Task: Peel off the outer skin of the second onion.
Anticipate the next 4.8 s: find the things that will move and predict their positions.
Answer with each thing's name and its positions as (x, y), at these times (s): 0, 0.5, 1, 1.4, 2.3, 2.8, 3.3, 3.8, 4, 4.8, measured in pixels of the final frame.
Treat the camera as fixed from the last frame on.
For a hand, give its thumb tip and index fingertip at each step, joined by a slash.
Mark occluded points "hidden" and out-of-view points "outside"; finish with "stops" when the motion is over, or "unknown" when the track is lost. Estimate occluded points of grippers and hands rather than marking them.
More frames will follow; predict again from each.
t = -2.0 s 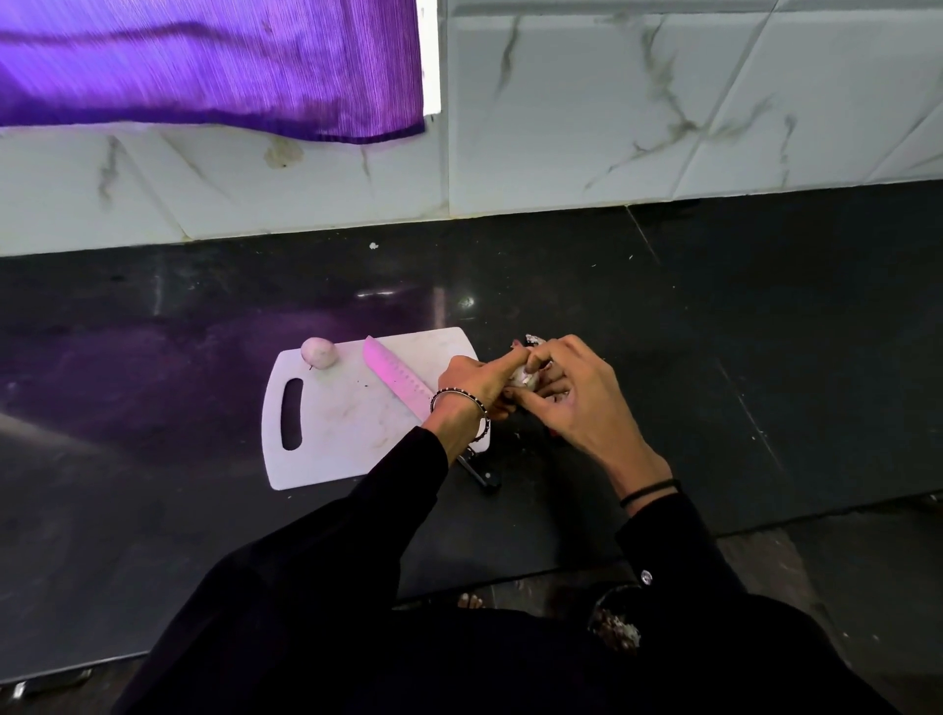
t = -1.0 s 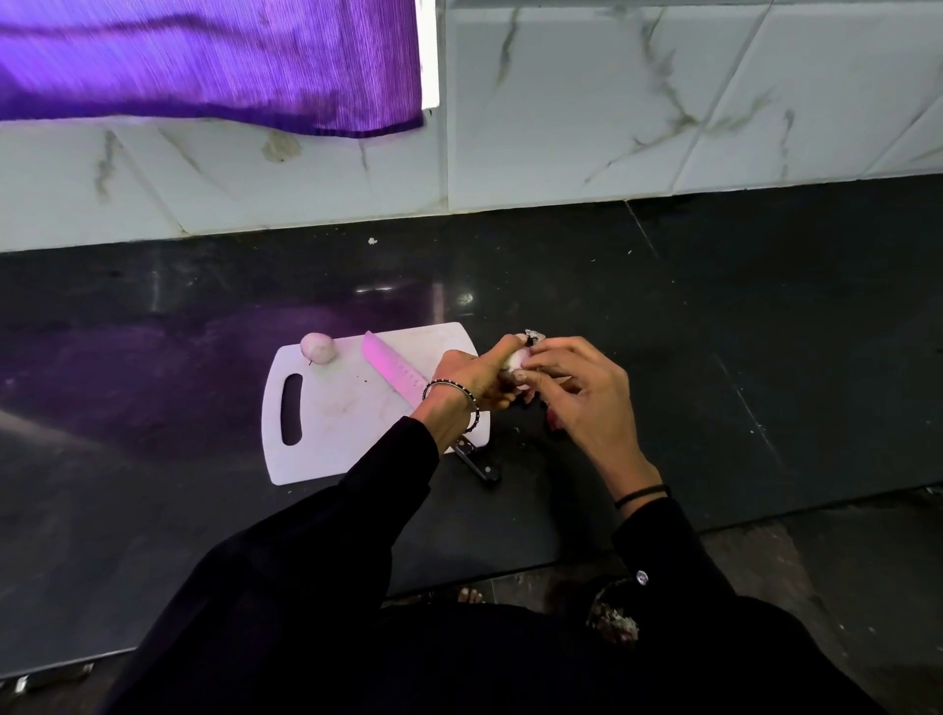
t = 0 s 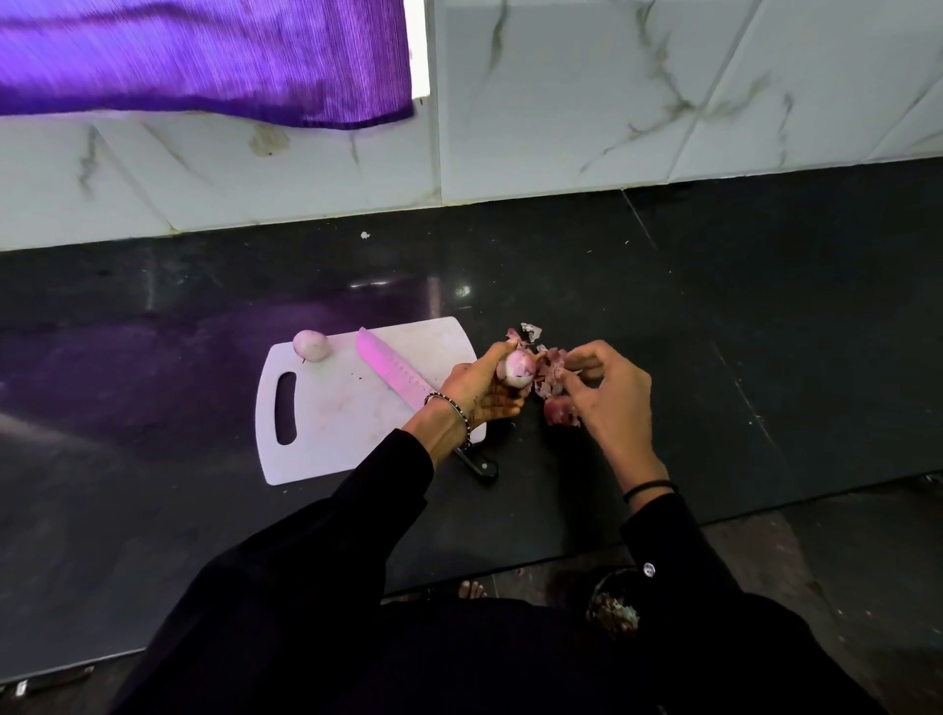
left hand: (520, 341)/(523, 381) (524, 339)/(521, 377) (531, 342)/(518, 385) (530, 336)/(515, 382) (532, 356)/(513, 390) (537, 352)/(516, 391) (529, 347)/(521, 384) (523, 343)/(533, 363) (529, 344)/(540, 365) (525, 362)/(530, 366)
right hand: (562, 369)/(565, 359) (516, 388)/(526, 352) (518, 391)/(534, 366) (513, 391)/(530, 356) (513, 400)/(536, 382) (515, 398)/(539, 390) (509, 393)/(538, 378) (534, 371)/(540, 366) (541, 362)/(551, 368) (569, 363)/(579, 351)

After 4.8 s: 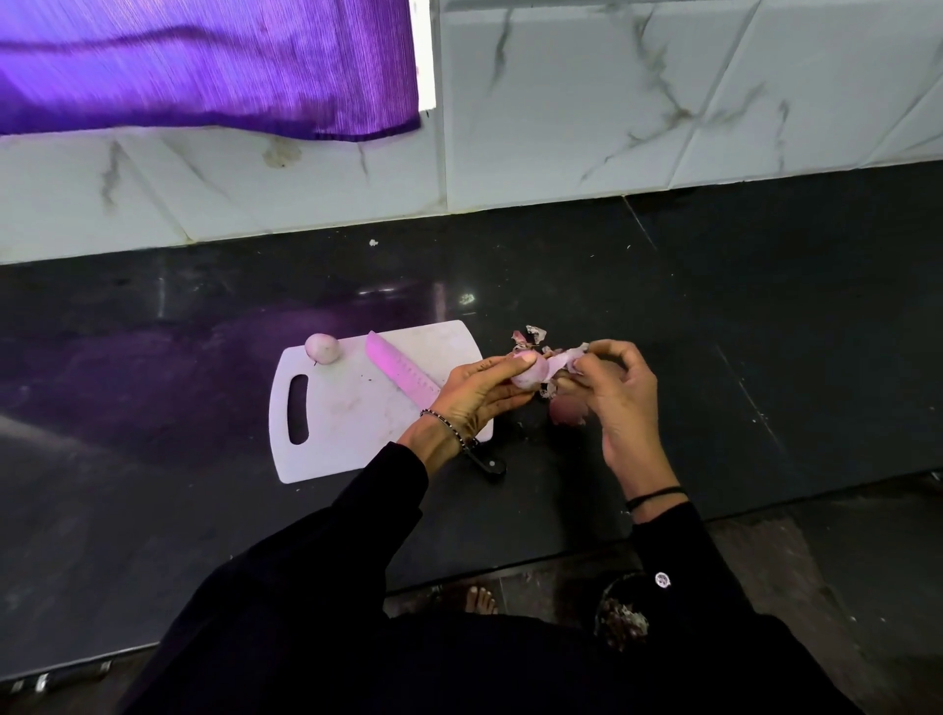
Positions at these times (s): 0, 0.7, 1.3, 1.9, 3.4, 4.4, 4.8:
small red onion: (528, 370) (524, 365) (523, 383) (513, 374) (502, 378) (489, 374) (506, 370)
left hand: (531, 361)/(535, 365) (521, 352)/(533, 359) (537, 359)/(552, 362) (525, 351)/(539, 359) (511, 332)/(537, 344) (499, 328)/(525, 338) (518, 320)/(550, 334)
right hand: (573, 362)/(583, 349) (550, 375)/(557, 359) (559, 371)/(564, 358) (567, 367)/(570, 358) (559, 348)/(553, 341) (561, 347)/(558, 338) (503, 384)/(507, 345)

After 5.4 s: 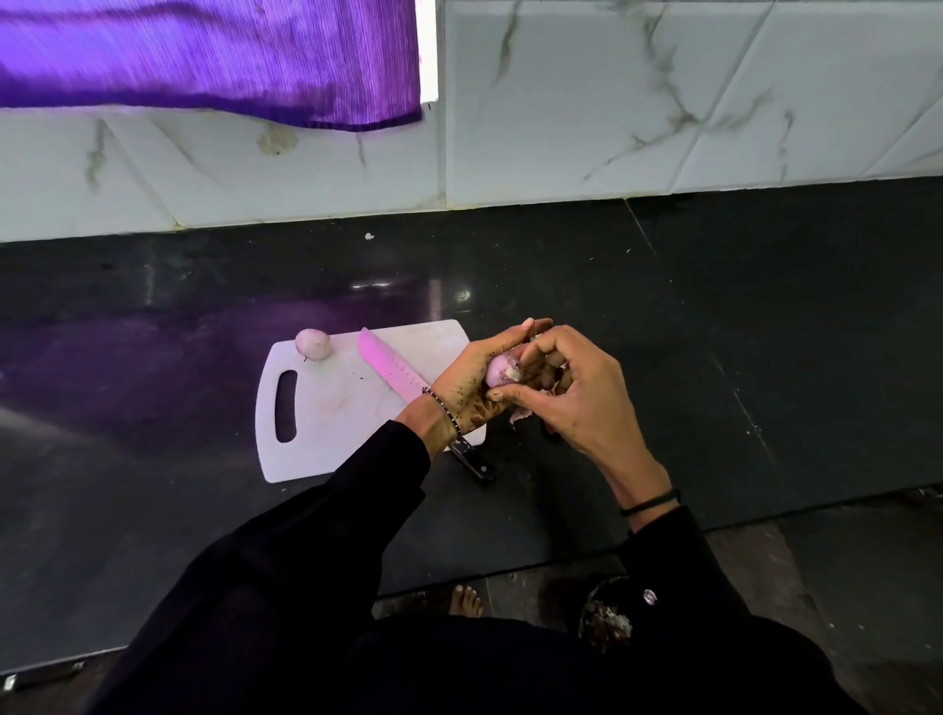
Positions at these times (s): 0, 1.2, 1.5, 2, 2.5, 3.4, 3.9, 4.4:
small red onion: (504, 372) (507, 378) (506, 376) (498, 370) (497, 367) (505, 364) (535, 348) (534, 342)
left hand: (532, 323)/(557, 327) (542, 351)/(545, 373) (540, 352)/(550, 370) (520, 341)/(543, 338) (517, 340)/(537, 334) (524, 333)/(544, 326) (515, 338)/(539, 350) (528, 353)/(542, 324)
right hand: (497, 389)/(526, 364) (503, 398)/(534, 382) (500, 398)/(529, 373) (521, 372)/(519, 366) (515, 367)/(515, 354) (504, 366)/(528, 347) (534, 356)/(565, 330) (540, 352)/(557, 328)

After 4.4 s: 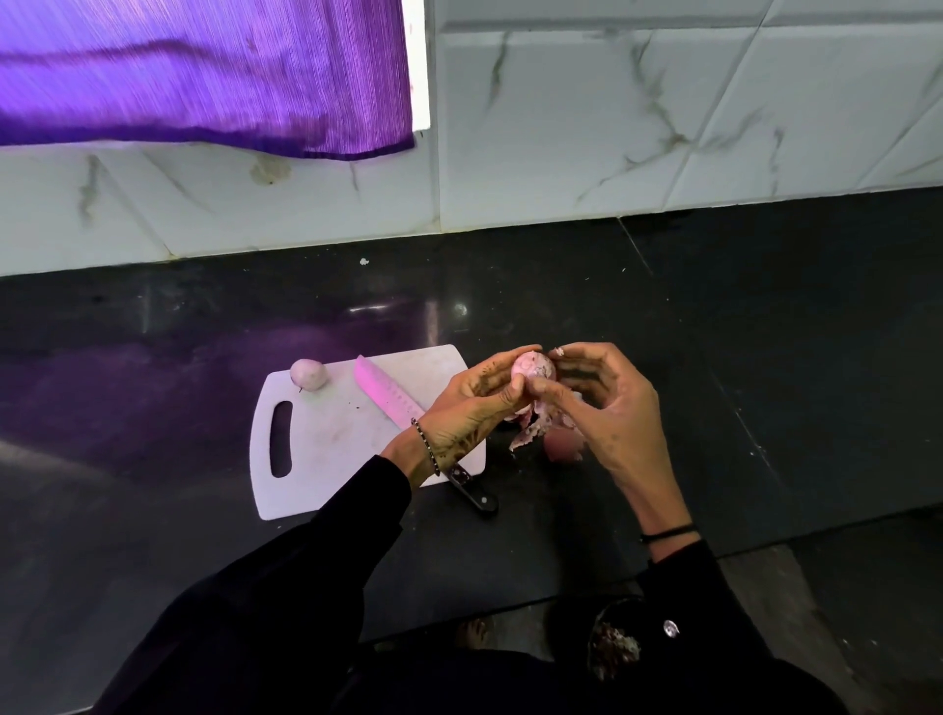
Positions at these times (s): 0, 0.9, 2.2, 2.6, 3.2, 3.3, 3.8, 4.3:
small red onion: (532, 372) (513, 370) (525, 377) (529, 380) (523, 374) (524, 376) (518, 375) (509, 384)
left hand: (526, 383)/(539, 352) (510, 349)/(542, 373) unknown
right hand: (539, 383)/(555, 357) (553, 370)/(548, 361) (515, 396)/(541, 370) (522, 404)/(535, 396) (540, 392)/(546, 374) (550, 386)/(548, 374) (566, 375)/(561, 377) (572, 405)/(573, 403)

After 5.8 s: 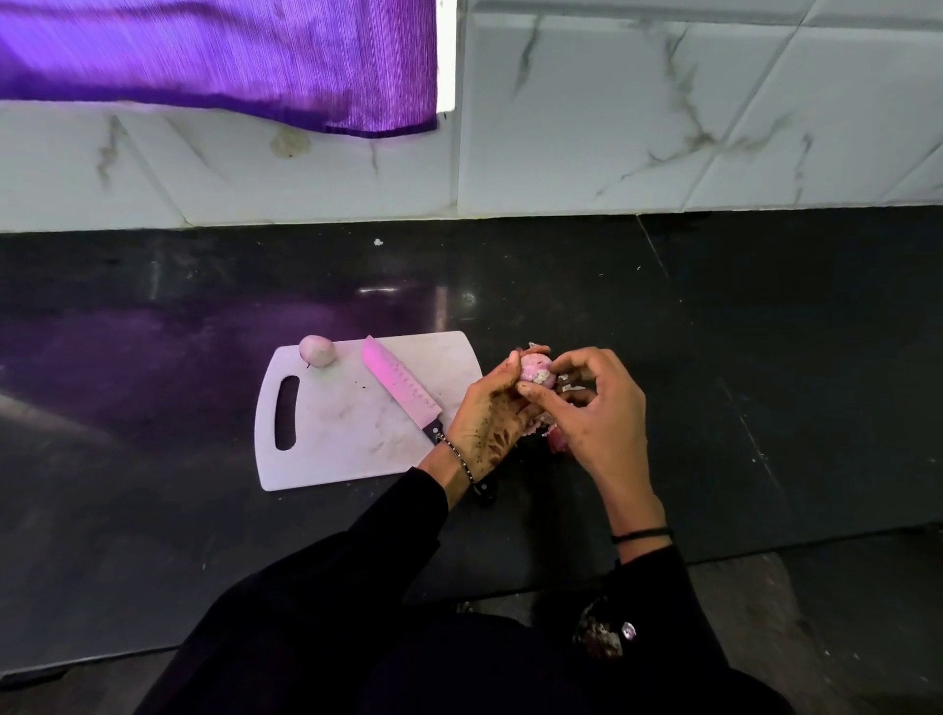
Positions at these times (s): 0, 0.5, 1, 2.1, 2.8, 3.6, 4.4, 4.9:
small red onion: (536, 372) (535, 369) (533, 371) (521, 377) (527, 384) (516, 372) (518, 377) (524, 377)
right hand: (524, 387)/(551, 370) (525, 385)/(556, 367) (524, 387)/(544, 383) (540, 371)/(543, 375) (537, 386)/(540, 382) (560, 376)/(569, 382) (506, 395)/(528, 374) (514, 395)/(536, 383)

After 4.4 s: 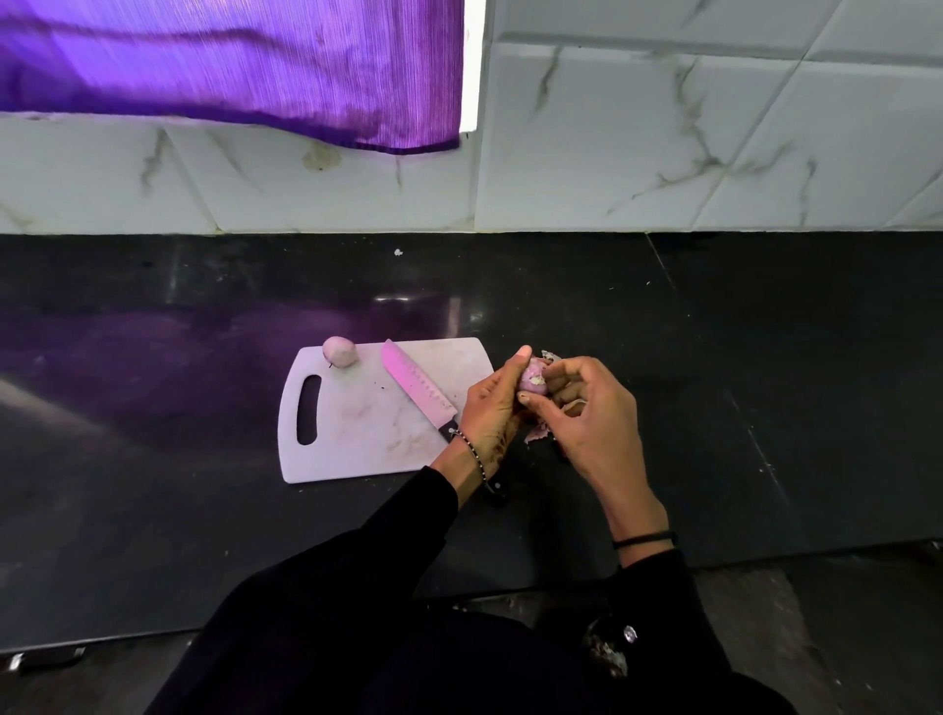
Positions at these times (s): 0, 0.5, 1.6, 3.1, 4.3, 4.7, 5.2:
left hand: (533, 353)/(553, 372) (540, 355)/(558, 378) (538, 359)/(546, 391) (536, 357)/(553, 386) (539, 368)/(559, 384) (536, 365)/(557, 380) (535, 380)/(557, 389)
right hand: (522, 394)/(544, 375) (529, 394)/(551, 384) (532, 394)/(540, 395) (561, 360)/(563, 372) (553, 387)/(562, 381) (542, 403)/(559, 384) (553, 413)/(554, 401)

